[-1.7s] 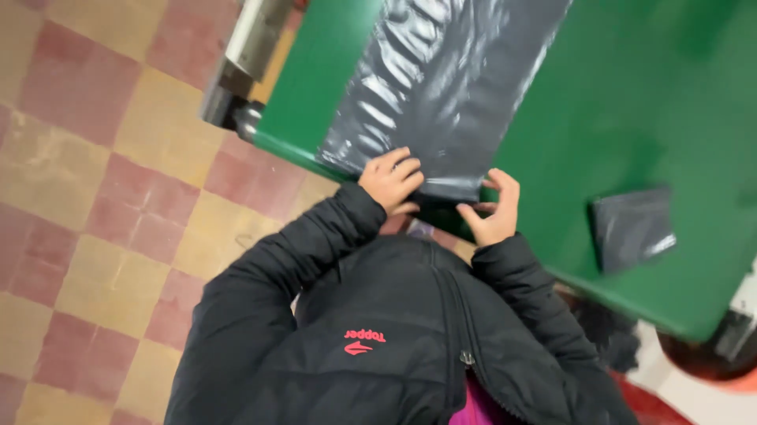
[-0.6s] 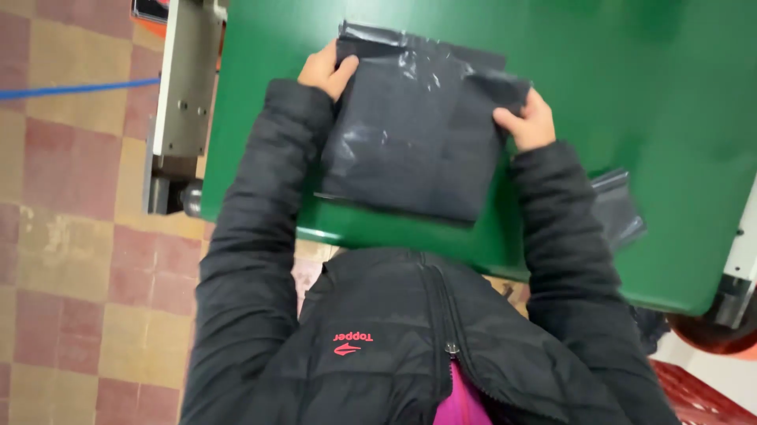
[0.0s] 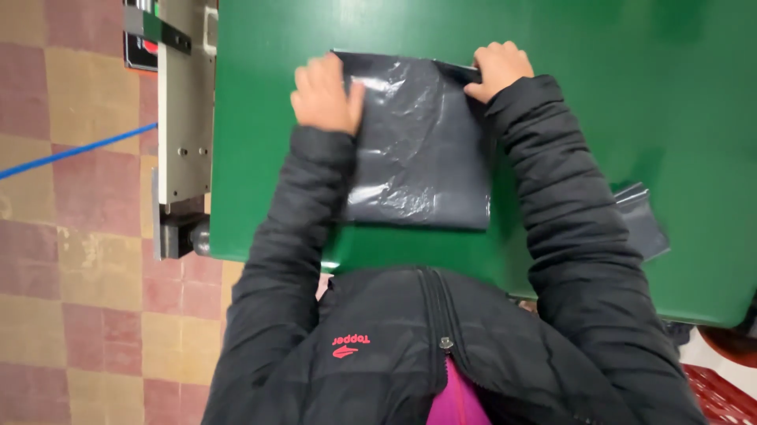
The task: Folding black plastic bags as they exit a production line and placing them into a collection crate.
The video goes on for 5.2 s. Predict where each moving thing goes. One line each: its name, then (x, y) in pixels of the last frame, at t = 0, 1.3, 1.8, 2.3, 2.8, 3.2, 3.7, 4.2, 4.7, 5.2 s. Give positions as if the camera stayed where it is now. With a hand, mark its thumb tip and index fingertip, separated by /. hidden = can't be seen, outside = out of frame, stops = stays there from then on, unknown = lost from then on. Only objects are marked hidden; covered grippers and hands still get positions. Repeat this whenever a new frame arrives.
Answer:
black plastic bag: (414, 142) (438, 185) (470, 171) (524, 195) (625, 175) (608, 192) outside (696, 335) hidden hidden
black plastic bag: (639, 224) (639, 224) (639, 224) (639, 224) (632, 186) (624, 208) outside (693, 337) hidden hidden
black plastic bag: hidden hidden hidden hidden hidden hidden hidden hidden (683, 111) (633, 121)
left hand: (368, 91)/(346, 71) (398, 230)/(397, 224) (448, 148)/(430, 142) (523, 169)/(514, 160) (621, 143)/(604, 134) (614, 170)/(605, 156) (654, 282)/(679, 265) (596, 262)/(605, 247) (578, 271)/(580, 246) (548, 234)/(573, 220)
right hand: (467, 86)/(479, 64) (402, 237)/(394, 213) (487, 189)/(469, 179) (534, 202)/(560, 193) (652, 180)/(686, 175) (629, 191)/(688, 159) outside (702, 342)/(714, 347) outside (648, 218)/(692, 233)

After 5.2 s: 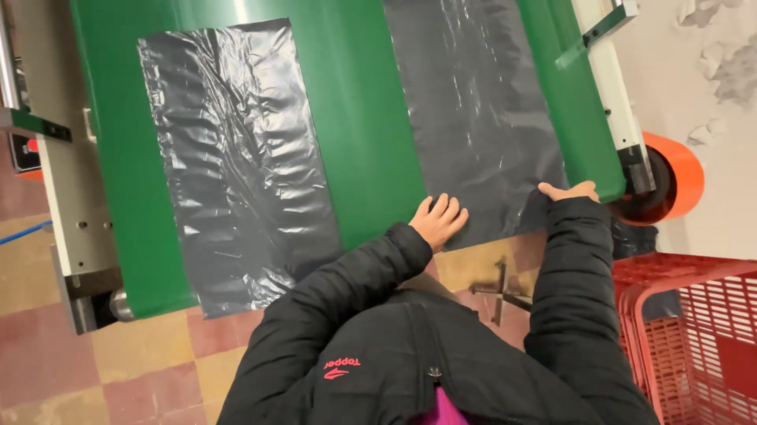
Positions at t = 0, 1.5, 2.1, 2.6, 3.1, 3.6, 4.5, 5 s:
black plastic bag: (479, 112) (488, 107) (472, 137) (475, 154) (483, 153) (462, 163) stops
black plastic bag: (240, 165) (240, 165) (240, 165) (240, 165) (240, 165) (240, 165) (218, 212) (273, 151)
left hand: (450, 229)/(464, 209) (437, 88)/(415, 74) (356, 139)/(394, 132) (429, 213)/(425, 196) (442, 137)/(441, 161) (374, 199)/(356, 187) (167, 321)/(165, 305) (180, 101)/(172, 103)
right hand: (542, 188)/(585, 189) (505, 56)/(515, 16) (518, 153)/(513, 147) (504, 184)/(499, 174) (488, 189)/(481, 179) (473, 208)/(481, 197) (324, 266)/(323, 257) (299, 88)/(306, 78)

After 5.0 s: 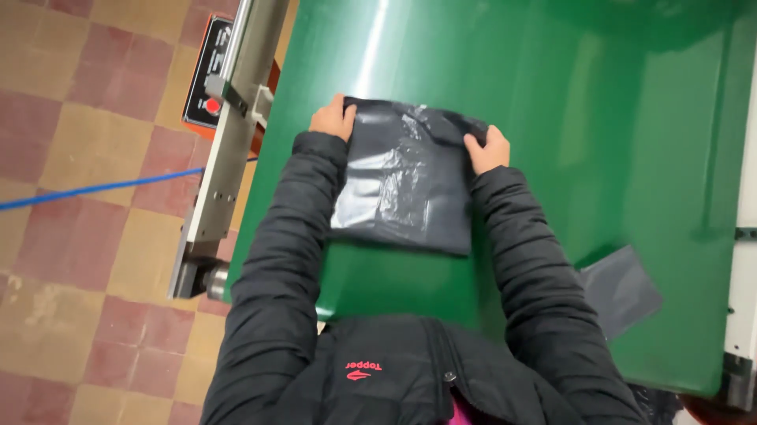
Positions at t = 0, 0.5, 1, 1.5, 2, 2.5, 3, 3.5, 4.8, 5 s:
black plastic bag: (617, 290) (617, 290) (617, 290) (617, 290) (617, 290) (617, 290) (617, 290) (649, 251) outside outside
black plastic bag: (408, 177) (405, 185) (396, 191) (399, 196) (409, 196) (423, 202) (464, 218) (568, 218) outside outside
left hand: (354, 104)/(343, 102) (382, 126)/(378, 110) (301, 142)/(350, 140) (344, 239)/(346, 219) (374, 254)/(373, 249) (407, 198)/(396, 195) (493, 220)/(493, 213) (610, 206)/(600, 201) (584, 307)/(577, 297) (568, 299)/(555, 296)
right hand: (467, 135)/(475, 127) (455, 130)/(459, 116) (448, 222)/(448, 221) (441, 247)/(438, 245) (392, 260)/(382, 233) (448, 241)/(439, 227) (523, 256)/(531, 249) (654, 253)/(690, 250) outside outside

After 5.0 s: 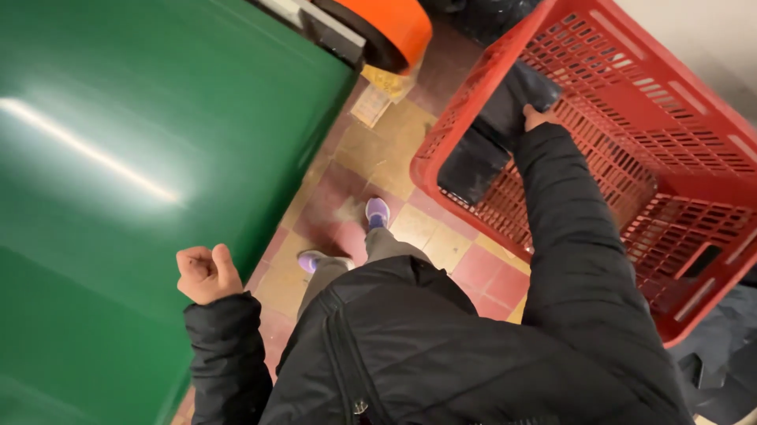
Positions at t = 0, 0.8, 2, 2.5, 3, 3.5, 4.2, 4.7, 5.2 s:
black plastic bag: hidden outside (129, 144) (175, 119) (142, 126) (177, 143) (157, 139) (172, 151) (149, 157)
left hand: (219, 244)/(209, 258) (177, 278)/(168, 290) (180, 273)/(183, 261) (48, 140)/(37, 142) (181, 142)/(137, 114) (108, 206)/(135, 177) (185, 200)/(193, 195) (139, 190)/(130, 197) (169, 374)/(109, 365)
right hand: (525, 98)/(547, 91) (229, 111)/(214, 80) (292, 61)/(296, 71) outside/(148, 8) (131, 27)/(109, 2) (235, 114)/(215, 116) (222, 197)/(185, 191) (214, 143)/(208, 135) (132, 346)/(106, 328)

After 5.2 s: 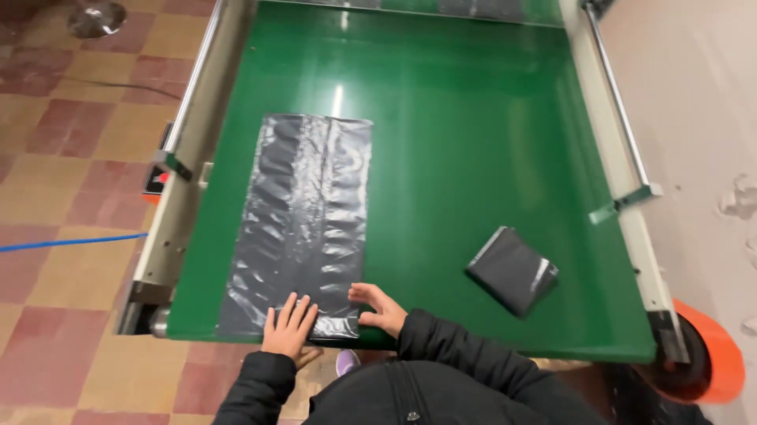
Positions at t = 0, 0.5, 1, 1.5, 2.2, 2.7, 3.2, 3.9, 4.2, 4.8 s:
black plastic bag: (512, 270) (512, 270) (512, 270) (512, 270) (512, 270) (512, 270) (512, 270) (512, 270) (484, 248) (489, 262)
black plastic bag: (302, 222) (265, 239) (287, 224) (301, 215) (291, 223) (286, 233) (316, 250) (437, 247) (487, 243) (488, 257)
left hand: (322, 356)/(316, 303) (280, 346)/(278, 333) (242, 222)/(242, 214) (262, 168)/(255, 163) (219, 203)/(262, 202) (245, 270)/(243, 256) (287, 247)/(289, 252) (415, 237)/(407, 230) (475, 228)/(461, 214) (480, 246)/(476, 228)
right hand: (361, 319)/(354, 288) (330, 336)/(315, 326) (372, 236)/(370, 227) (343, 177)/(349, 153) (332, 246)/(326, 244) (322, 259)/(314, 246) (329, 280)/(327, 269) (454, 254)/(471, 244) (506, 247)/(532, 237) (504, 258)/(542, 227)

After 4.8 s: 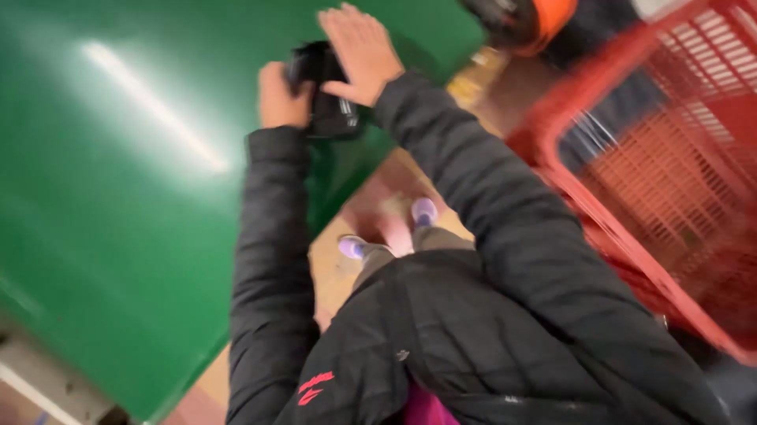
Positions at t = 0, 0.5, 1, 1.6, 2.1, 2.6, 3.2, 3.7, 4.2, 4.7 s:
black plastic bag: (328, 97) (623, 79) hidden hidden hidden hidden hidden hidden hidden hidden
black plastic bag: (324, 90) (630, 72) (619, 89) hidden hidden hidden hidden hidden hidden hidden
black plastic bag: hidden hidden hidden hidden (31, 141) (31, 141) (111, 212) (100, 245) (170, 186) (152, 190)
left hand: (310, 83)/(286, 66) (364, 149)/(335, 141) (297, 180)/(304, 199) (252, 252)/(247, 259) (244, 297)/(212, 287) (246, 264)/(190, 247) (189, 265)/(179, 259) (125, 311)/(118, 303) (65, 196)/(62, 199) (155, 181)/(136, 168)
right hand: (332, 85)/(328, 10) (658, 74)/(676, 54) (612, 135)/(611, 138) (326, 177)/(323, 160) (252, 173)/(256, 164) (236, 183)/(252, 180) (236, 208)/(255, 194) (249, 181)/(284, 203) (121, 120)/(101, 98) (141, 112)/(126, 99)

